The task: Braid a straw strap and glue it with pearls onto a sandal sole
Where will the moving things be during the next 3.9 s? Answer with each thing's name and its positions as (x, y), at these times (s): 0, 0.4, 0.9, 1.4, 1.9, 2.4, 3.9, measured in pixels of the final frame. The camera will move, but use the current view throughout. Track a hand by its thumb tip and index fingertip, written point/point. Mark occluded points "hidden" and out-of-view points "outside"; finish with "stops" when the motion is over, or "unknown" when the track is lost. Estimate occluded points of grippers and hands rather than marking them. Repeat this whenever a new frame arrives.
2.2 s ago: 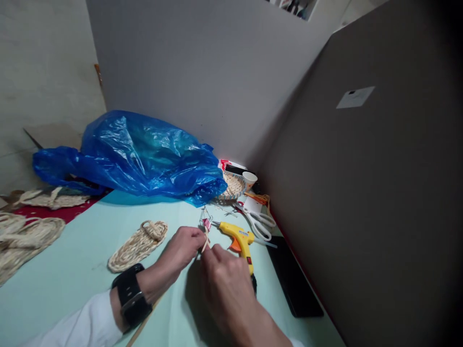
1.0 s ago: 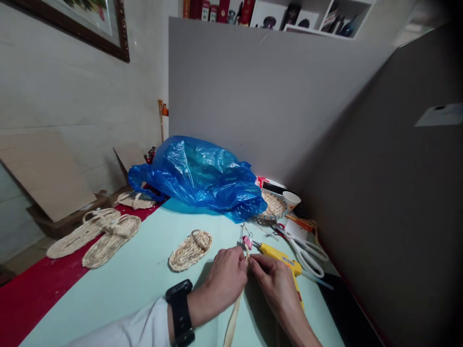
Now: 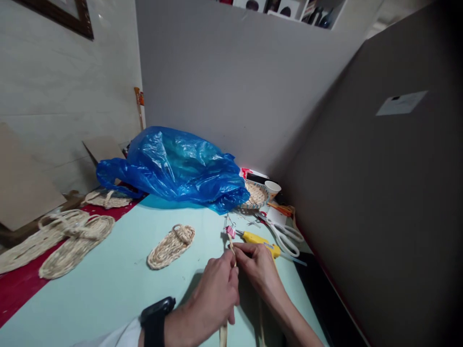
left hand: (247, 269)/(241, 269) (243, 254)/(237, 251) (236, 245)/(233, 250) (230, 243)/(227, 256) (233, 248)/(229, 255) unknown
right hand: (229, 246)/(233, 264) (225, 243)/(227, 255) (235, 249)/(228, 264) (230, 288)/(220, 265) (235, 248)/(228, 254) (234, 251)/(237, 269) (231, 258)/(221, 258)

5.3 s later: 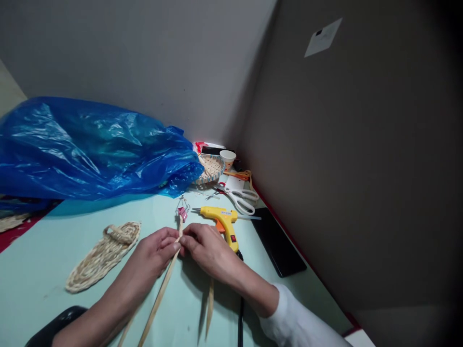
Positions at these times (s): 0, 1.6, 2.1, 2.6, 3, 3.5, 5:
left hand: (186, 241)/(180, 240) (189, 235)/(182, 250) (181, 239)/(185, 245) (184, 243)/(179, 247) (177, 246)/(172, 257) (191, 272)/(191, 280) (182, 240)/(181, 252)
right hand: (183, 239)/(181, 251) (188, 242)/(185, 252) (168, 290)/(161, 286) (180, 237)/(178, 248) (184, 242)/(186, 256) (182, 245)/(183, 260) (176, 254)/(174, 259)

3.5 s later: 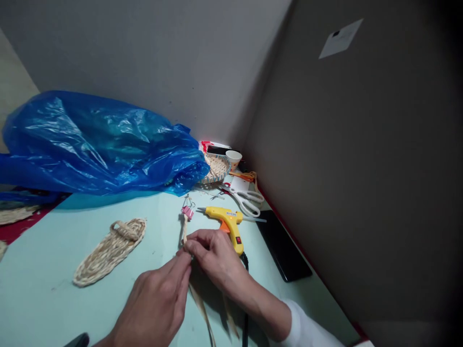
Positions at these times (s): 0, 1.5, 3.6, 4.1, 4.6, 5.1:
straw strands braid: (185, 241) (178, 246) (184, 249) (185, 246) (180, 249) (185, 251)
left hand: (197, 272)/(196, 280) (188, 239)/(187, 251) (190, 243)/(180, 249) (194, 251)/(182, 267) (187, 248)/(185, 266) (181, 258)/(190, 248)
right hand: (188, 245)/(188, 260) (183, 253)/(181, 258) (190, 254)/(185, 277) (204, 284)/(192, 271) (184, 263)/(179, 257) (182, 251)/(183, 250)

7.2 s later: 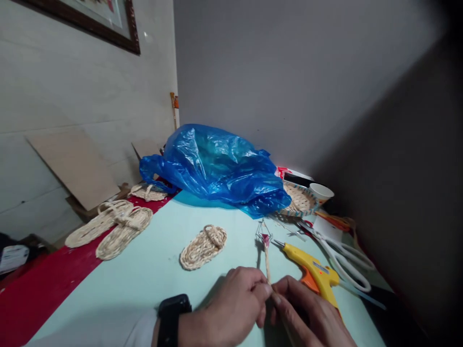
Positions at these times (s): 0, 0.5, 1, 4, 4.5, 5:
straw strands braid: (268, 274) (266, 274) (265, 278) (264, 288) (264, 287) (267, 282)
left hand: (277, 284)/(270, 304) (273, 284)/(269, 294) (273, 291)/(268, 293) (276, 298)/(260, 294) unknown

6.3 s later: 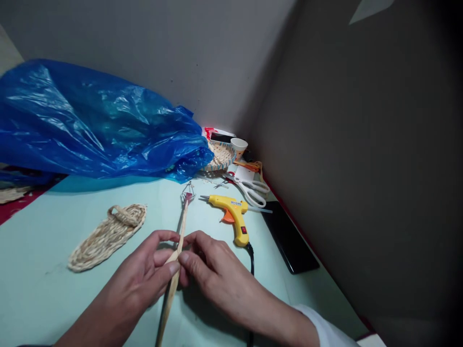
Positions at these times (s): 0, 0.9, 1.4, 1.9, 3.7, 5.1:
right hand: (180, 252)/(179, 261) (177, 259)/(173, 268) (179, 260)/(171, 272) (163, 316)/(163, 324) (178, 269)/(175, 273) (165, 276)/(176, 272)

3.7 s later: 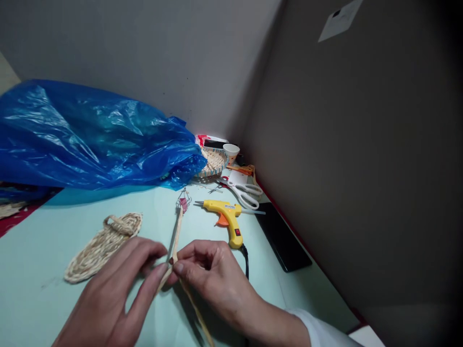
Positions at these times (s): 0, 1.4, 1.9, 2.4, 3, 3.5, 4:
straw strands braid: (174, 254) (171, 264) (173, 266) (172, 263) (177, 263) (190, 272) (180, 218)
right hand: (173, 273)/(171, 277) (160, 280)/(172, 277) (175, 272)/(174, 290) (182, 282)/(199, 298) (185, 276)/(182, 309) (198, 274)/(186, 291) (203, 280)/(197, 271)

